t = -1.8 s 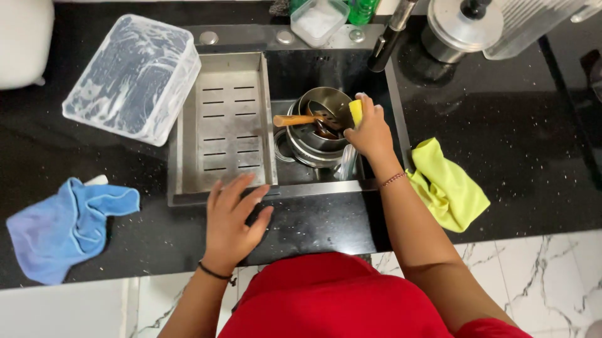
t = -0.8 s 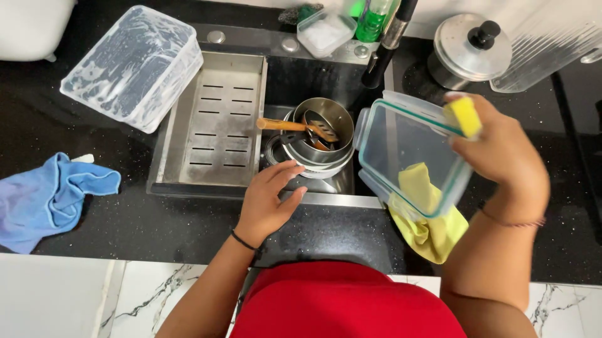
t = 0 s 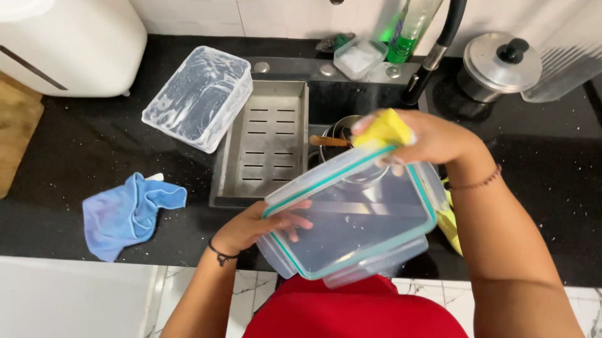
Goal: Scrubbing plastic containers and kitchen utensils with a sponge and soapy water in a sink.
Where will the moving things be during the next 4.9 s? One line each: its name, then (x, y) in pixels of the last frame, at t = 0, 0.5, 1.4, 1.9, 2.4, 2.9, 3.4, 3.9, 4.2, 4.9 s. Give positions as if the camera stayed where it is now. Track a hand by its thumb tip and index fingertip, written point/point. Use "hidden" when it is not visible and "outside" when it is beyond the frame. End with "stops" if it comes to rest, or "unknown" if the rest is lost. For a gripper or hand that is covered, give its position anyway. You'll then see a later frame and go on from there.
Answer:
yellow sponge: (386, 131) (362, 105) (281, 33) (281, 34) (270, 58) (272, 108) (261, 117) (260, 48) (253, 98) (290, 27)
clear plastic lid with teal seal: (350, 214) (250, 83) (283, 82) (285, 78) (285, 77) (254, 73) (280, 76) (286, 77) (291, 83) (288, 82)
left hand: (285, 220)/(304, 200) (199, 128)/(207, 105) (239, 115)/(251, 99) (246, 117)/(254, 100) (249, 123)/(257, 103) (233, 130)/(240, 121) (256, 135)/(252, 122) (256, 125)/(256, 100) (262, 135)/(265, 124) (252, 124)/(264, 107)
right hand: (385, 166)/(354, 130) (386, 108)/(355, 91) (278, 64)/(283, 37) (293, 76)/(276, 53) (282, 70)/(264, 55) (289, 106)/(277, 97) (274, 119)/(259, 108) (264, 68)/(253, 50) (266, 98)/(255, 87) (304, 48)/(294, 25)

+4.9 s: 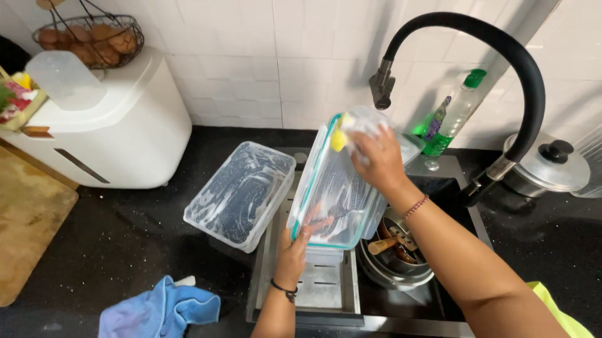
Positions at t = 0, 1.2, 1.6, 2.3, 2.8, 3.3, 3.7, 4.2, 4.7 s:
yellow sponge: (343, 134) (322, 214) (327, 213) (356, 127) (344, 171) (346, 264) (368, 266) (338, 280) (369, 253)
clear plastic lid with teal seal: (340, 183) (295, 162) (279, 165) (313, 165) (351, 197) (366, 272) (353, 289) (364, 285) (364, 283)
left hand: (305, 227)/(313, 206) (275, 223)/(278, 200) (268, 222)/(254, 199) (283, 221)/(288, 207) (294, 262)/(292, 223) (306, 309)/(316, 276) (305, 309)/(316, 277) (318, 304)/(327, 273) (321, 308)/(328, 269)
right hand: (356, 151)/(350, 133) (338, 229)/(329, 227) (343, 221)/(329, 216) (361, 141)/(355, 129) (359, 197)/(347, 178) (356, 288)/(355, 275) (378, 281)/(372, 267) (353, 291)/(336, 280) (381, 260)/(371, 247)

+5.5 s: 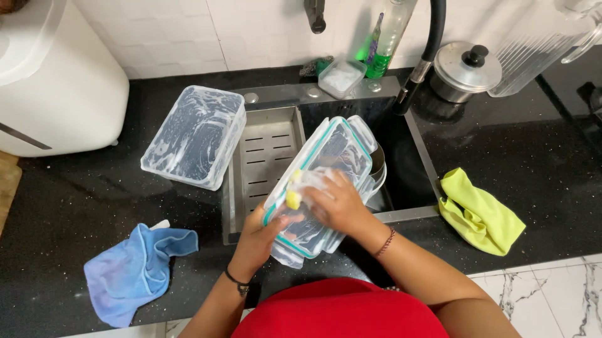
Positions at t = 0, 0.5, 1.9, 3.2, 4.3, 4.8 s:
yellow sponge: (298, 191) (311, 189) (287, 198) (350, 119) (323, 216) (435, 160)
clear plastic lid with teal seal: (320, 187) (303, 165) (283, 142) (319, 162) (299, 152) (349, 142)
left hand: (283, 217)/(286, 193) (268, 205)/(271, 182) (249, 199)/(246, 173) (281, 212)/(279, 184) (255, 187)/(253, 159) (255, 199)/(259, 162)
right hand: (310, 201)/(302, 188) (320, 201)/(318, 185) (305, 215)/(295, 201) (354, 132)/(359, 115) (323, 215)/(329, 210) (442, 157)/(423, 135)

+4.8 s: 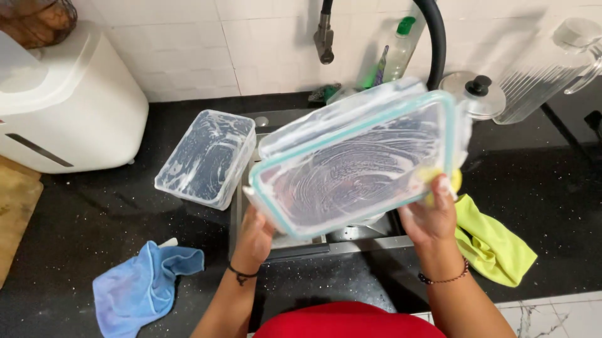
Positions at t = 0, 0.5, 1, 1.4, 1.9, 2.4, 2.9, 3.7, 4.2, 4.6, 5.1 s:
yellow sponge: (439, 183) (388, 200) (412, 185) (309, 214) (316, 200) (317, 202) (318, 205) (345, 188) (389, 155) (392, 160) (322, 206)
clear plastic lid with teal seal: (356, 163) (323, 195) (324, 201) (334, 193) (349, 203) (346, 206) (322, 182) (310, 178) (319, 200) (326, 206) (317, 183)
left hand: (264, 215)/(269, 180) (274, 227)/(275, 197) (281, 229)/(283, 201) (294, 229)/(297, 203) (305, 238)/(311, 214) (300, 242)/(308, 221) (281, 227)/(281, 193) (274, 228)/(269, 194) (274, 241)/(279, 209) (282, 244)/(286, 213) (277, 237)/(272, 202)
right hand: (446, 181)/(428, 159) (408, 187)/(384, 181) (416, 182)/(415, 180) (307, 245)/(302, 217) (322, 207)/(320, 194) (315, 220)/(310, 207) (324, 219)/(323, 208) (341, 200)/(347, 183) (383, 159)/(390, 141) (393, 161)/(389, 153) (318, 233)/(309, 218)

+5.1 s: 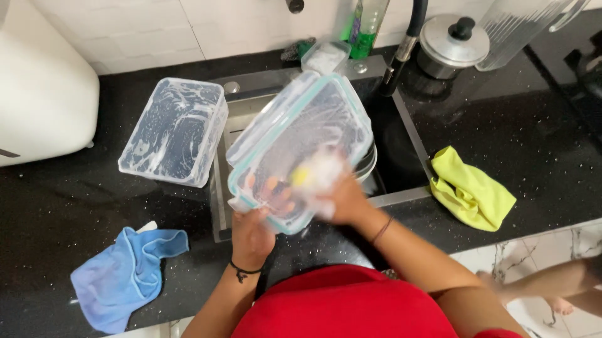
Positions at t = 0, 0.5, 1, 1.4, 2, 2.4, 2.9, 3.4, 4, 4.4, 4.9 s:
yellow sponge: (309, 175) (310, 198) (325, 207) (367, 203) (400, 132) (382, 159) (400, 126) (379, 138) (405, 124) (401, 117) (379, 111)
clear plastic lid with teal seal: (301, 150) (302, 150) (330, 164) (375, 166) (383, 172) (380, 165) (386, 176) (358, 153) (343, 152) (342, 152) (369, 165)
left hand: (264, 212)/(254, 176) (265, 208)/(250, 172) (299, 221)/(289, 187) (356, 224)/(342, 193) (372, 221)/(359, 192) (366, 218)/(354, 189) (377, 226)/(371, 190) (352, 213)/(328, 182) (328, 214)/(295, 188) (331, 216)/(294, 191) (358, 216)/(332, 183)
right hand: (306, 202)/(296, 189) (308, 220)/(302, 208) (331, 216)/(320, 199) (373, 215)/(372, 186) (398, 150)/(394, 118) (387, 187)/(375, 147) (403, 139)/(389, 115) (377, 157)/(376, 125) (401, 138)/(400, 115) (397, 142)/(388, 125) (380, 131)/(377, 118)

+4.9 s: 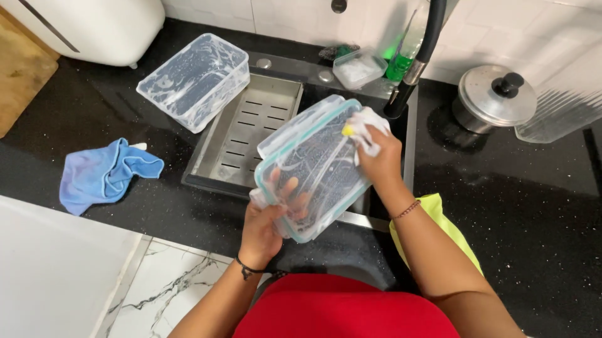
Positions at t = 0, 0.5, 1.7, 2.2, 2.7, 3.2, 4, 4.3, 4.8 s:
yellow sponge: (357, 130) (366, 131) (341, 219) (334, 188) (200, 183) (199, 166) (230, 136) (244, 135) (308, 170)
clear plastic lid with teal seal: (315, 169) (322, 186) (251, 212) (276, 112) (215, 137) (232, 142) (208, 134) (209, 127) (171, 65)
left hand: (282, 208)/(277, 172) (288, 226)/(287, 189) (176, 227)/(195, 198) (181, 173)/(191, 135) (183, 166)/(199, 136) (196, 187)/(216, 161) (178, 178)/(191, 138) (171, 164)/(185, 133) (134, 82)/(131, 62)
right hand: (351, 148)/(355, 136) (364, 145)/(367, 131) (334, 217)/(319, 189) (313, 176)/(332, 155) (211, 207)/(200, 192) (193, 192)/(190, 150) (224, 171)/(225, 138) (246, 154)/(229, 138) (307, 173)/(300, 152)

